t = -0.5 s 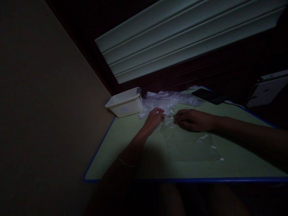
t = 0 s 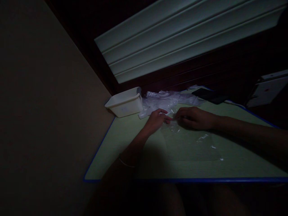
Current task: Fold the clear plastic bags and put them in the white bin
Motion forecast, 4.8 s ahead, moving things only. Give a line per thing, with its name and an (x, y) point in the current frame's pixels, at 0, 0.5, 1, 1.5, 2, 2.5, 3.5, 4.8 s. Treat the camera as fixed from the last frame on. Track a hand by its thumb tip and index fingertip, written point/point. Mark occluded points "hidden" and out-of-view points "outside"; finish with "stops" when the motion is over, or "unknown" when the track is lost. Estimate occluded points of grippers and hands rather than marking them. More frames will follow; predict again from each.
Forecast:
clear plastic bag: (190, 139) (190, 139) (191, 142) stops
left hand: (165, 116)/(168, 113) (166, 116)/(169, 116) (166, 119)/(171, 115) (167, 120)/(170, 115) (165, 115)/(171, 112) (170, 116)/(174, 119) (166, 118)/(168, 123) (173, 126)/(177, 124)
right hand: (182, 121)/(175, 121) (183, 125)/(173, 124) (183, 129)/(175, 130) (182, 131)/(174, 132) (183, 113)/(179, 111) (185, 114)/(181, 112) (182, 123)/(173, 116) (184, 122)/(173, 114)

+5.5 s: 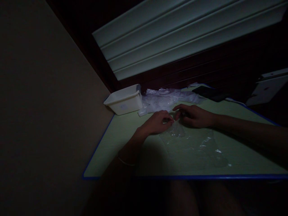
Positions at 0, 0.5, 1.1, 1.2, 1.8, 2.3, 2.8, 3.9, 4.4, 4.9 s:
left hand: (172, 123)/(175, 123) (176, 130)/(176, 129) (176, 130)/(176, 129) (176, 130)/(176, 129) (178, 129)/(181, 125) (178, 129)/(182, 126) (178, 130)/(182, 125) (169, 114)/(168, 122) (172, 123)/(171, 117) (169, 124)/(172, 122)
right hand: (184, 120)/(173, 113) (186, 106)/(180, 101) (183, 110)/(185, 111) (184, 108)/(185, 110) (183, 109)/(180, 103) (181, 111)/(177, 105) (181, 111)/(177, 105) (179, 109)/(175, 110) stops

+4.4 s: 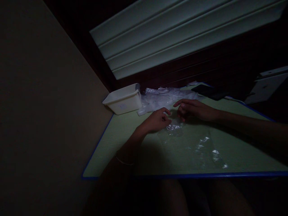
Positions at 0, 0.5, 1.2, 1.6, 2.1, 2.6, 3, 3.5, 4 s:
left hand: (172, 122)/(171, 116) (169, 123)/(172, 121) (171, 125)/(179, 124) (173, 125)/(180, 123) (173, 128)/(178, 121) (173, 128)/(178, 122) (173, 128)/(180, 121) stops
right hand: (179, 106)/(175, 108) (179, 107)/(175, 108) (179, 106)/(175, 108) (180, 105)/(175, 108) (179, 105)/(175, 108) (179, 105)/(175, 108) (179, 105)/(175, 108) (187, 105)/(186, 103) (201, 121)/(205, 121)

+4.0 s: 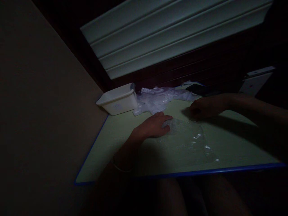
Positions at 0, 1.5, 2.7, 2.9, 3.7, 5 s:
left hand: (169, 127)/(174, 118) (169, 127)/(174, 119) (188, 141)/(196, 138) (181, 133)/(183, 135) (165, 118)/(167, 119) (169, 122)/(171, 124)
right hand: (195, 120)/(199, 120) (189, 122)/(182, 118) (189, 122)/(178, 115) (186, 121)/(178, 114) (174, 101)/(170, 107) (173, 107)/(173, 113)

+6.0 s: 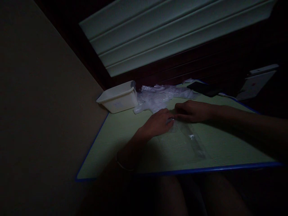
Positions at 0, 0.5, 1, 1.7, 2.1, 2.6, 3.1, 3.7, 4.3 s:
right hand: (176, 118)/(179, 116) (177, 120)/(179, 116) (190, 127)/(184, 115) (197, 139)/(186, 120) (209, 155)/(189, 125) (218, 162)/(191, 127) (222, 166)/(192, 126) (211, 154)/(191, 120) (182, 115)/(180, 111)

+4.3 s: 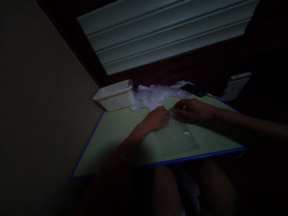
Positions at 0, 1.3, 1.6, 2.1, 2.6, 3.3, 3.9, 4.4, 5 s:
clear plastic bag: (176, 134) (173, 132) (174, 132) (178, 132) (175, 127) (176, 128) (173, 121) (175, 129) (174, 132)
left hand: (169, 118)/(170, 116) (166, 114)/(168, 110) (166, 112)/(165, 106) (170, 111)/(168, 104) (167, 108)/(165, 106) (170, 109)/(167, 111) (164, 106)/(161, 111) (164, 113)/(161, 115) (161, 114)/(159, 117)
right hand: (176, 113)/(174, 109) (174, 114)/(176, 115) (174, 113)/(175, 114) (169, 113)/(171, 115) (169, 111)/(173, 114) (169, 112)/(173, 117) (170, 106)/(173, 111) (169, 112)/(174, 117) (173, 116)/(170, 116)

